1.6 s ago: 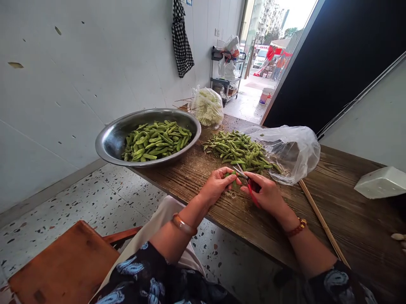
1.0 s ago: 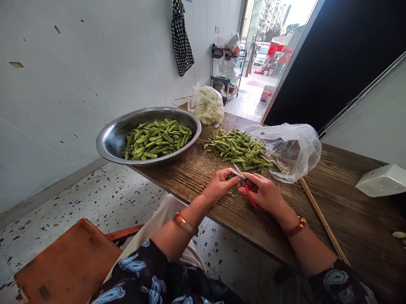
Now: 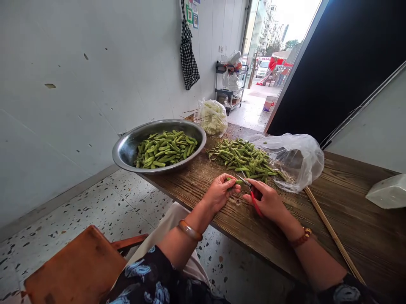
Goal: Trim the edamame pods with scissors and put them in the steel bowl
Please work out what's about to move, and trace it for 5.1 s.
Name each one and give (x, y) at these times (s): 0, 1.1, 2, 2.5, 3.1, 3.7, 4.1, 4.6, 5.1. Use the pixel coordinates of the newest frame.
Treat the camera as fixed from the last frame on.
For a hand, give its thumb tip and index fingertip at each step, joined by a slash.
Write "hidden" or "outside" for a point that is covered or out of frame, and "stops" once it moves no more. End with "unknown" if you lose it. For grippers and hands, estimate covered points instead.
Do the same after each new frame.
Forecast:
red-handled scissors: (251, 190) (265, 181) (252, 191) (252, 192) (255, 187) (252, 189) (250, 189) (265, 180) (264, 183)
handful of green edamame pods: (232, 181) (247, 176) (236, 184) (235, 183) (229, 178) (233, 180) (230, 178) (236, 174) (236, 168)
left hand: (238, 180)/(234, 180) (248, 184)/(247, 184) (248, 186)/(249, 186) (247, 186)/(247, 186) (238, 176)/(234, 176) (244, 182)/(240, 182) (241, 178)/(237, 179) (239, 168)/(239, 167) (242, 171)/(240, 172)
right hand: (244, 195)/(245, 181) (258, 180)/(257, 173) (245, 196)/(244, 181) (246, 196)/(244, 183) (248, 190)/(249, 179) (246, 195)/(247, 182) (245, 195)/(244, 183) (258, 180)/(256, 173) (257, 179)/(255, 173)

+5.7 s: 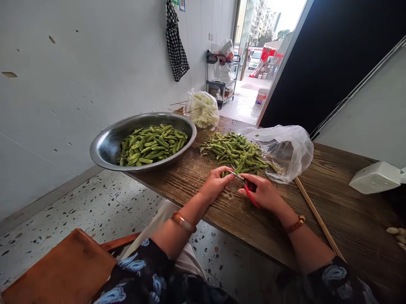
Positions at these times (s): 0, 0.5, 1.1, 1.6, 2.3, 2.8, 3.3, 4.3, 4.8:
red-handled scissors: (245, 184) (244, 186) (242, 186) (244, 183) (240, 184) (244, 179) (257, 173) stops
handful of green edamame pods: (225, 175) (225, 177) (227, 179) (221, 175) (225, 177) (218, 167) (180, 130) hidden hidden
left hand: (238, 176)/(235, 174) (238, 178)/(237, 180) (238, 180)/(236, 180) (234, 173)/(231, 172) (237, 177)/(235, 179) (231, 167)/(225, 173) (188, 135)/(188, 127) (222, 150)/(223, 152) (232, 154)/(227, 155)
right hand: (239, 190)/(238, 177) (238, 191)/(237, 181) (237, 192)/(236, 183) (238, 189)/(239, 175) (237, 190)/(237, 178) (241, 185)/(242, 176) (250, 173)/(249, 168) (250, 167)/(249, 162) (249, 169)/(248, 164)

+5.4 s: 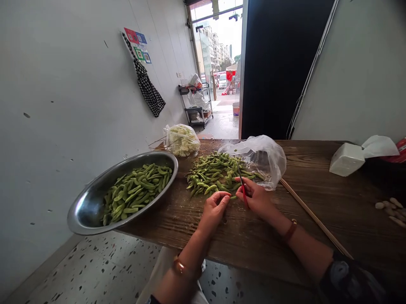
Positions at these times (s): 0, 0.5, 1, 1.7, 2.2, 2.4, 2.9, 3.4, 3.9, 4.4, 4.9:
red-handled scissors: (243, 187) (245, 190) (238, 206) (238, 207) (239, 204) (241, 196) (238, 204) (238, 204) (237, 204) (241, 198) (239, 195)
handful of green edamame pods: (231, 198) (220, 205) (220, 202) (221, 203) (220, 203) (222, 202) (218, 197) (222, 201) (220, 200) (208, 202) (213, 190)
left hand: (231, 198)/(232, 198) (232, 201)/(232, 204) (230, 200)/(232, 200) (230, 200)/(233, 204) (229, 200)/(231, 202) (229, 201)/(229, 200) (220, 195)/(216, 197) (231, 201)/(225, 202) (226, 197)/(224, 199) (208, 191)/(207, 196) (214, 191)/(214, 191)
right hand: (237, 194)/(234, 181) (237, 194)/(235, 181) (233, 213)/(230, 198) (233, 214)/(230, 203) (235, 211)/(237, 209) (235, 202)/(234, 193) (233, 210)/(230, 196) (232, 214)/(230, 196) (232, 212)/(231, 200) (234, 202)/(233, 193) (234, 201)/(234, 190)

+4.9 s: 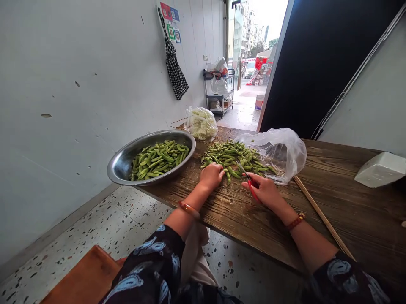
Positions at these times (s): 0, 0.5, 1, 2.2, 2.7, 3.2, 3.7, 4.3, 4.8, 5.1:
red-handled scissors: (248, 180) (245, 186) (244, 189) (244, 188) (245, 189) (248, 183) (250, 181) (247, 182) (252, 177) (248, 180)
handful of green edamame pods: (223, 171) (228, 180) (229, 183) (223, 178) (227, 180) (222, 181) (228, 178) (219, 180) (235, 189) (235, 189)
left hand: (224, 172)/(224, 172) (239, 181)/(237, 180) (239, 184)/(242, 183) (226, 175)/(222, 176) (234, 179)/(230, 182) (224, 173)/(222, 177) (233, 181)/(228, 180) (230, 180)/(229, 179) (242, 192)/(244, 190) (243, 192)/(243, 191)
right hand: (242, 183)/(244, 175) (239, 191)/(239, 178) (238, 196)/(238, 182) (238, 194)/(237, 181) (239, 192)/(239, 181) (242, 186)/(242, 179) (243, 184)/(244, 176) (242, 185)/(242, 176) (243, 183)/(244, 170) (241, 186)/(240, 171)

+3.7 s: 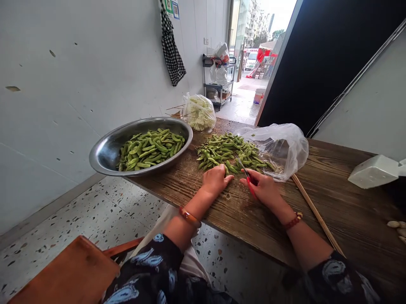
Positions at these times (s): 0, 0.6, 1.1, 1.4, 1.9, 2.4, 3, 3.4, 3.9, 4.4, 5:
red-handled scissors: (248, 177) (245, 178) (251, 173) (247, 177) (239, 185) (239, 185) (241, 183) (241, 183) (240, 184) (239, 184) (243, 178)
handful of green edamame pods: (225, 172) (216, 174) (233, 184) (232, 184) (222, 179) (224, 180) (221, 177) (213, 176) (220, 179) (221, 180) (208, 158)
left hand: (230, 176)/(225, 175) (228, 175)/(227, 174) (239, 188)/(241, 186) (241, 188)/(241, 187) (235, 177)/(234, 180) (236, 181)/(237, 182) (232, 177)/(230, 179) (218, 169)/(215, 170) (228, 174)/(223, 176) (227, 171)/(223, 175) (216, 158)/(215, 158)
right hand: (241, 180)/(242, 172) (240, 181)/(240, 172) (242, 179)/(243, 165) (240, 182)/(239, 167) (234, 192)/(234, 179) (234, 192)/(233, 179) (236, 190)/(235, 179) (236, 190)/(235, 178) (233, 192)/(234, 178) (235, 189)/(234, 179) (238, 182)/(239, 174)

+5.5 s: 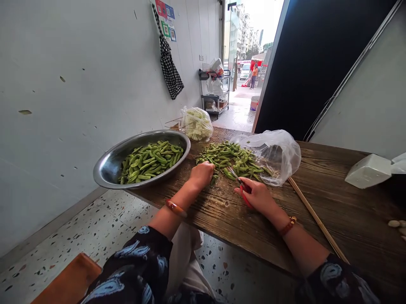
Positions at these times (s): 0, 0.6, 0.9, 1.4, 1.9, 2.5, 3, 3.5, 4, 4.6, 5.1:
red-handled scissors: (241, 185) (242, 184) (242, 186) (241, 187) (238, 193) (239, 192) (238, 192) (237, 191) (237, 191) (246, 182) (242, 183)
handful of green edamame pods: (211, 169) (220, 177) (218, 180) (218, 182) (224, 188) (222, 185) (212, 184) (216, 186) (217, 188) (206, 186) (209, 177)
left hand: (213, 173)/(214, 174) (228, 181)/(230, 179) (228, 182)/(227, 182) (227, 183)/(229, 181) (234, 189)/(235, 192) (232, 186)/(232, 189) (221, 179)/(215, 179) (224, 181)/(219, 181) (226, 182)/(222, 184) (211, 179)/(208, 177) (213, 180)/(212, 179)
right hand: (236, 189)/(237, 180) (237, 188)/(238, 179) (236, 190)/(237, 180) (236, 191)/(237, 181) (234, 201)/(231, 186) (234, 197)/(233, 190) (233, 198)/(233, 185) (232, 199)/(232, 185) (232, 197)/(231, 184) (240, 185)/(240, 177) (237, 187)/(239, 178)

